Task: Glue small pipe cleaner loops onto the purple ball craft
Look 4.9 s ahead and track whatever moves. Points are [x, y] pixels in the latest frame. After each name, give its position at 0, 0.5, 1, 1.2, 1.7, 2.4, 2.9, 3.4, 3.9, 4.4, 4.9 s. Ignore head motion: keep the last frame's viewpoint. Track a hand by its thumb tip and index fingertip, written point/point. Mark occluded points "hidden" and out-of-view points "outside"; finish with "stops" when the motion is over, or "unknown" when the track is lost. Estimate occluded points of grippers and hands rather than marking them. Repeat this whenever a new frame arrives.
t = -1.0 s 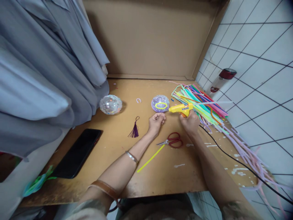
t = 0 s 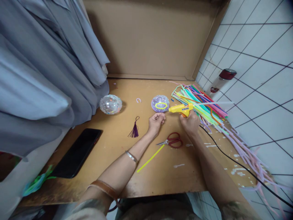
yellow hot glue gun: [182, 109] [182, 109] [182, 109] [182, 109] [182, 109] [182, 109] [181, 109] [181, 109] [185, 109] [182, 115] [182, 116]
right hand: [182, 115]/[185, 112] [182, 115]/[185, 111] [182, 115]/[185, 111] [182, 115]/[185, 112] [182, 114]/[185, 111] [182, 115]/[185, 111] [181, 115]/[185, 112] [182, 115]/[185, 112] [184, 115]/[188, 113] [182, 119]/[185, 118] [182, 116]/[187, 115]

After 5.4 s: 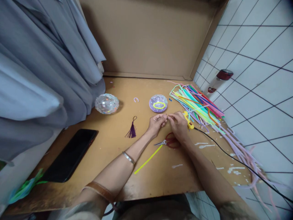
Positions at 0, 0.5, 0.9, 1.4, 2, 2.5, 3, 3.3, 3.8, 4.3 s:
tiny pale pipe cleaner piece: [167, 116] [166, 116] [167, 116] [165, 114] [163, 111] [166, 110] [165, 110] [164, 110] [168, 106] [165, 107]
left hand: [169, 115]/[166, 121] [169, 116]/[166, 122] [168, 116]/[166, 122] [166, 115]/[164, 119] [163, 112]/[162, 117] [159, 108]/[158, 114] [152, 104]/[152, 108] [155, 105]/[155, 109] stops
right hand: [169, 117]/[167, 117] [167, 116]/[167, 116] [167, 115]/[167, 118] [164, 113]/[165, 117] [161, 110]/[163, 115] [164, 109]/[167, 113] [164, 111]/[164, 113] [164, 110]/[163, 113] [170, 106]/[169, 108] [165, 108]/[165, 110]

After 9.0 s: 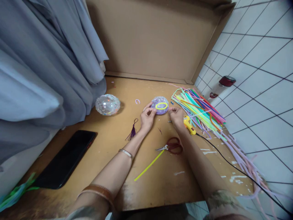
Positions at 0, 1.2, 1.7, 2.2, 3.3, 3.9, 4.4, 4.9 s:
tiny pale pipe cleaner piece: [168, 109] hidden hidden hidden hidden hidden [166, 111] [162, 113]

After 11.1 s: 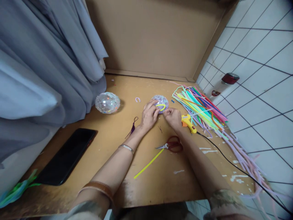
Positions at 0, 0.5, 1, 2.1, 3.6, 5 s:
left hand: [159, 109]/[159, 111] [159, 109]/[159, 111] [159, 109]/[159, 111] [159, 109]/[159, 111] [166, 116]/[168, 117] [163, 120]/[161, 121]
right hand: [164, 113]/[163, 114] [166, 111]/[165, 113] [166, 112]/[166, 112] [164, 113]/[163, 115] [170, 122]/[168, 125] [176, 121]/[175, 119]

